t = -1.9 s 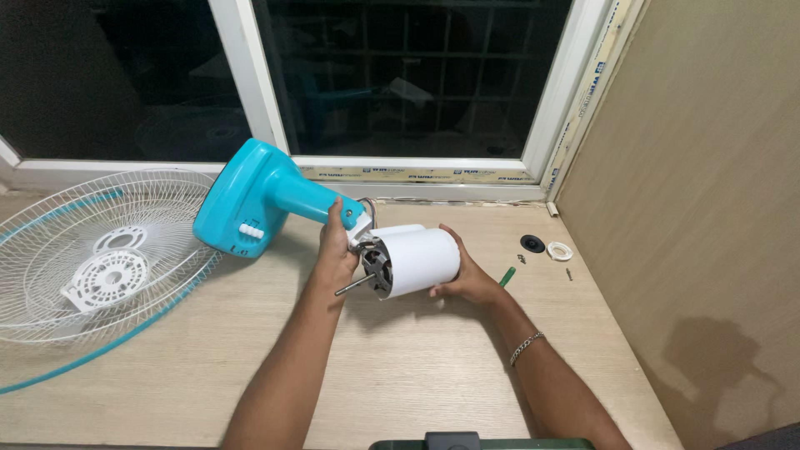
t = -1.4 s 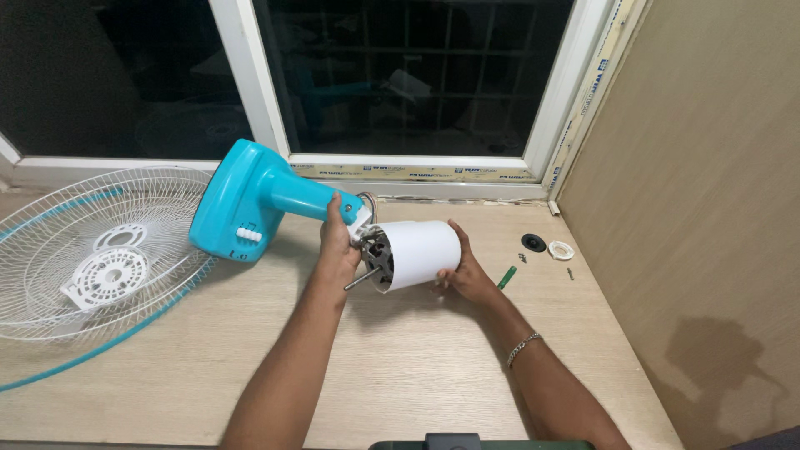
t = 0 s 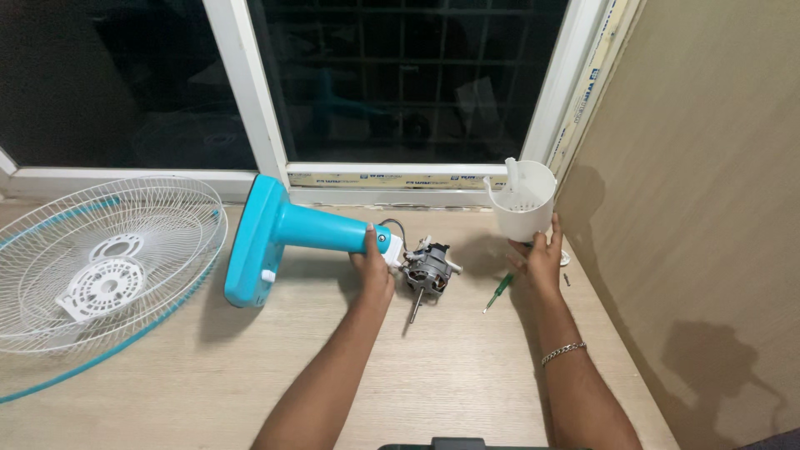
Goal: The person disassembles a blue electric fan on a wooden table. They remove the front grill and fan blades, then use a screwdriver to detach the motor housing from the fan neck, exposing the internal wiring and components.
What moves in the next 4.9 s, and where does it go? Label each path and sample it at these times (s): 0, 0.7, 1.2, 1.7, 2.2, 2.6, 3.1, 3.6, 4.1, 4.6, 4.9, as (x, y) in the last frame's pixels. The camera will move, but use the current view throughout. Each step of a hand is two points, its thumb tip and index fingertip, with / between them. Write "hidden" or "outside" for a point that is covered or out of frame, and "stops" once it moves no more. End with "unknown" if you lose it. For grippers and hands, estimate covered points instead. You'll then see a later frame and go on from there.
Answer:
blue fan stand with motor: (318, 230) (329, 232) (262, 241) (262, 241) (262, 241) (262, 241) (262, 241) (262, 241) (262, 241) (262, 241) (332, 231)
white plastic motor cover: (524, 202) (485, 202) (455, 212) (429, 240) (339, 211) (175, 219) (40, 272) outside (54, 291) stops
left hand: (369, 230)/(362, 228) (381, 241)/(379, 244) (393, 260)/(373, 258) (402, 272)/(397, 259) (311, 267)/(327, 258) (149, 279)/(164, 259) (30, 318)/(50, 299) (50, 320)/(44, 310) (252, 271)/(255, 258) (389, 253)/(388, 260) (398, 243)/(406, 256)
right hand: (540, 229)/(554, 214) (505, 233)/(512, 214) (482, 240)/(490, 216) (469, 244)/(473, 215) (382, 245)/(377, 207) (281, 256)/(277, 240) (259, 274)/(259, 268) (284, 272)/(290, 267) (365, 247)/(367, 244) (450, 252)/(446, 246) (478, 259)/(478, 253)

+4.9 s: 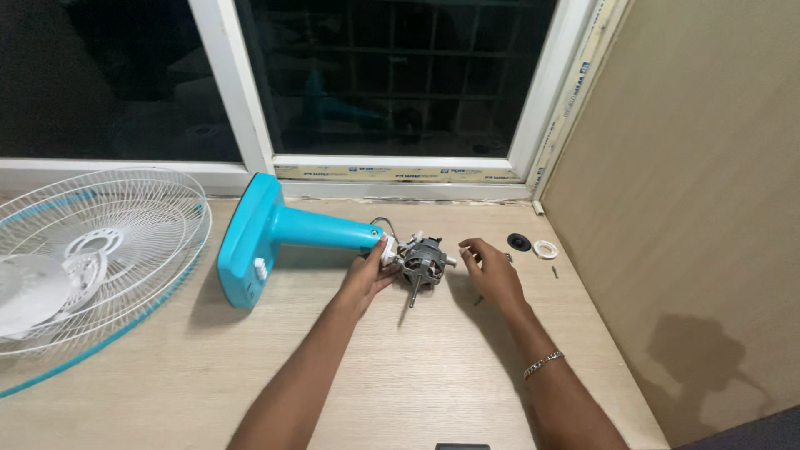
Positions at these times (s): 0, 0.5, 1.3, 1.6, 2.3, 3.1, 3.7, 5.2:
blue fan stand with motor: (319, 230) (314, 229) (303, 217) (299, 218) (295, 217) stops
white oscillation knob pin: (450, 261) (447, 265) (426, 267) stops
left hand: (384, 239)/(392, 253) (375, 239)/(384, 246) (342, 233)/(378, 243) (352, 241)/(363, 240) (351, 239)/(362, 240) (348, 241)/(359, 240) (348, 242)/(364, 241) (350, 243)/(374, 243)
right hand: (463, 253)/(463, 247) (448, 275)/(456, 260) (429, 276)/(426, 264) (432, 273)/(428, 267) (431, 270)/(430, 273) (426, 275)/(442, 253) (434, 265)/(442, 255) (434, 270)/(441, 259)

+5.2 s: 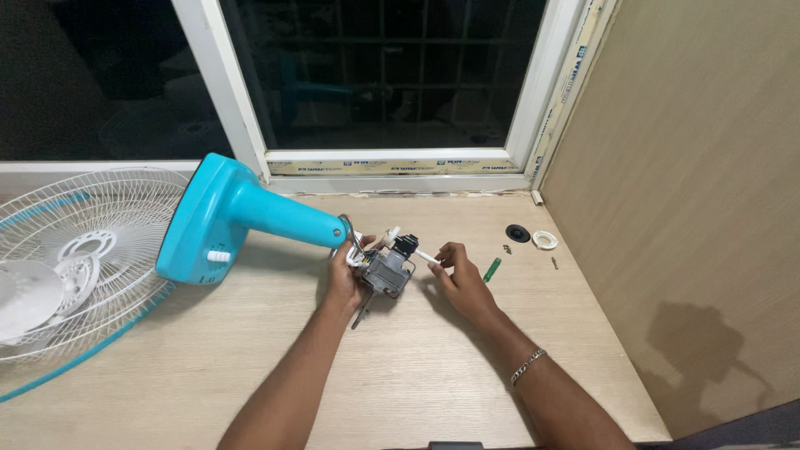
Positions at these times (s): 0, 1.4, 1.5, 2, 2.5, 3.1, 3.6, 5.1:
blue fan stand with motor: (282, 217) (280, 220) (280, 221) (281, 220) (283, 221) (283, 221) (291, 226) (321, 227)
white oscillation knob pin: (428, 257) (429, 252) (430, 254) (428, 252) (429, 254) (452, 249) (480, 235) (573, 259)
left hand: (348, 238)/(372, 238) (346, 236)/(369, 236) (347, 236)/(368, 236) (347, 237)/(370, 238) (348, 236)/(371, 238) (350, 237)/(372, 238) (358, 237)/(370, 236) (386, 231)/(394, 232)
right hand: (433, 265)/(441, 253) (442, 255)/(434, 266) (443, 249)/(433, 269) (440, 258)/(438, 262) (430, 265)/(438, 260) (461, 249)/(443, 249) (472, 236)/(475, 235) (572, 263)/(576, 258)

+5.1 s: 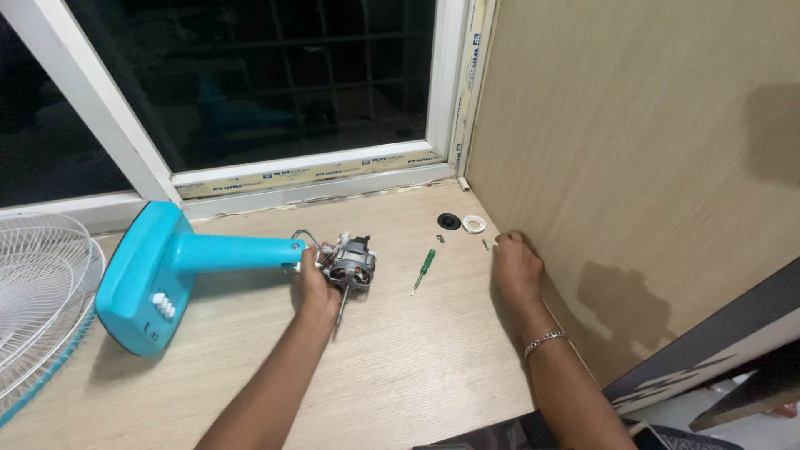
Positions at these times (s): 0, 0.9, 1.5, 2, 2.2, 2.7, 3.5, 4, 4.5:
blue fan stand with motor: (240, 252) (243, 256) (240, 260) (241, 258) (241, 256) (236, 257) (231, 265) (227, 269) (251, 272)
green screwdriver: (424, 269) (411, 247) (403, 234) (380, 249) (385, 246) (384, 252) (383, 263) (387, 224) (382, 202)
left hand: (312, 245)/(322, 245) (317, 254)/(326, 260) (291, 265)/(290, 287) (253, 258)/(245, 263) (260, 257)/(253, 256) (278, 264)/(271, 253) (271, 271)/(252, 247) (238, 284)/(248, 248) (263, 272)/(266, 264)
right hand: (496, 246)/(499, 241) (422, 264)/(419, 260) (390, 240)/(396, 246) (359, 284)/(375, 255) (364, 277)/(378, 254) (366, 324)/(361, 285) (369, 257)/(381, 261) (363, 229)/(383, 236) (363, 212)/(381, 213)

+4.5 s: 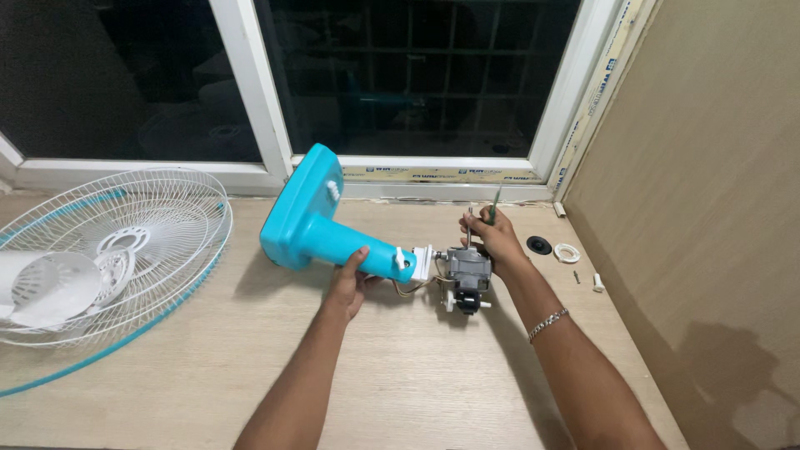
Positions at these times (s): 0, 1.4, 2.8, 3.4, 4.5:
green screwdriver: (494, 207) (391, 273) (386, 280) (388, 272) (418, 256)
right hand: (467, 214)/(484, 219) (398, 277)/(387, 263) (398, 281)/(383, 273) (394, 281)/(388, 267) (404, 263)/(398, 248)

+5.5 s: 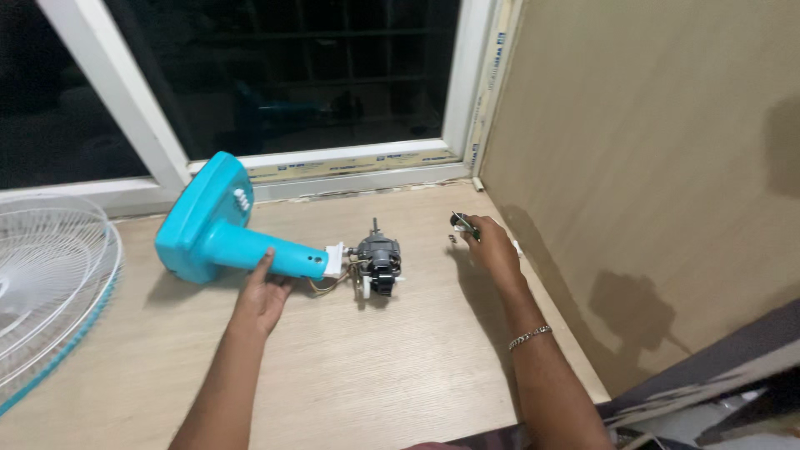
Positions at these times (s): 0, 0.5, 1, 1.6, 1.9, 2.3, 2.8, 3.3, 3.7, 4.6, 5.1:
green screwdriver: (468, 226) (497, 237) (505, 235) (436, 223) (369, 229) (338, 250) (339, 260) (337, 267) (339, 266) (338, 270) hidden
white wing screw: (459, 229) (492, 239) (490, 241) (491, 249) stops
left hand: (270, 253)/(272, 246) (269, 255)/(232, 261) (294, 250)/(307, 253) (305, 252)/(313, 251) (309, 261)/(306, 251) (299, 267)/(298, 248) stops
right hand: (463, 232)/(465, 220) (494, 246)/(497, 235) (498, 236)/(504, 225) (432, 229)/(442, 215) (365, 238)/(367, 226) (332, 258)/(333, 244) (336, 269)/(336, 255) (338, 276)/(333, 258) (337, 275)/(334, 259) (327, 277)/(326, 263) (316, 281)/(306, 262)

